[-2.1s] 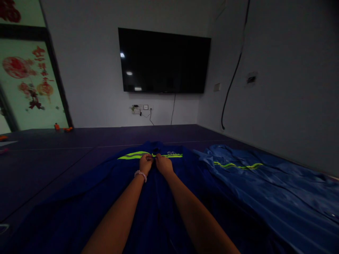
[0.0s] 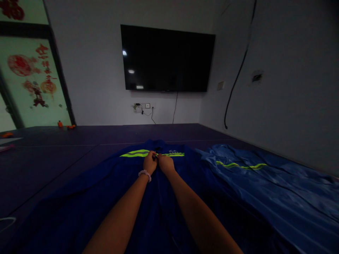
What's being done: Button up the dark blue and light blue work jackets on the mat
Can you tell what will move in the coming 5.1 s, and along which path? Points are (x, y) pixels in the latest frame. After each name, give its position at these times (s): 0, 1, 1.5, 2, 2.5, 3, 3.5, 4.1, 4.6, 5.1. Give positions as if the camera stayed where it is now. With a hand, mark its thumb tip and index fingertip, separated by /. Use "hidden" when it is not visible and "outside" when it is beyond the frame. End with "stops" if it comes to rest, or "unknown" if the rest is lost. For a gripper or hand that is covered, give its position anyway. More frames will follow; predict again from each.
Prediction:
dark blue work jacket: (158, 188) (158, 188) (158, 189) (158, 191) (156, 197) (157, 200) stops
left hand: (156, 159)/(157, 155) (156, 159)/(157, 155) (154, 158)/(156, 155) (158, 159)/(159, 158) (153, 172)/(156, 170) (156, 173)/(156, 173) (157, 170)/(157, 170) stops

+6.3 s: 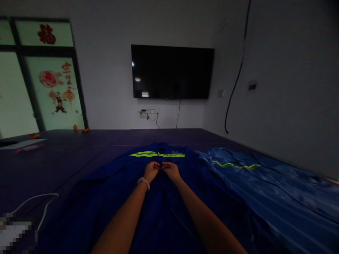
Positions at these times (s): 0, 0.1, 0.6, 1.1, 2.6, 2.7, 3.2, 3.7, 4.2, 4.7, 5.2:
right hand: (163, 169)/(160, 164) (162, 169)/(160, 164) (158, 170)/(159, 170) (159, 173)/(161, 174) (160, 175)/(162, 175) (160, 176)/(162, 175) (162, 165)/(161, 170) (161, 166)/(158, 167) (162, 167)/(160, 170) (162, 169)/(160, 171) (159, 168)/(160, 171)

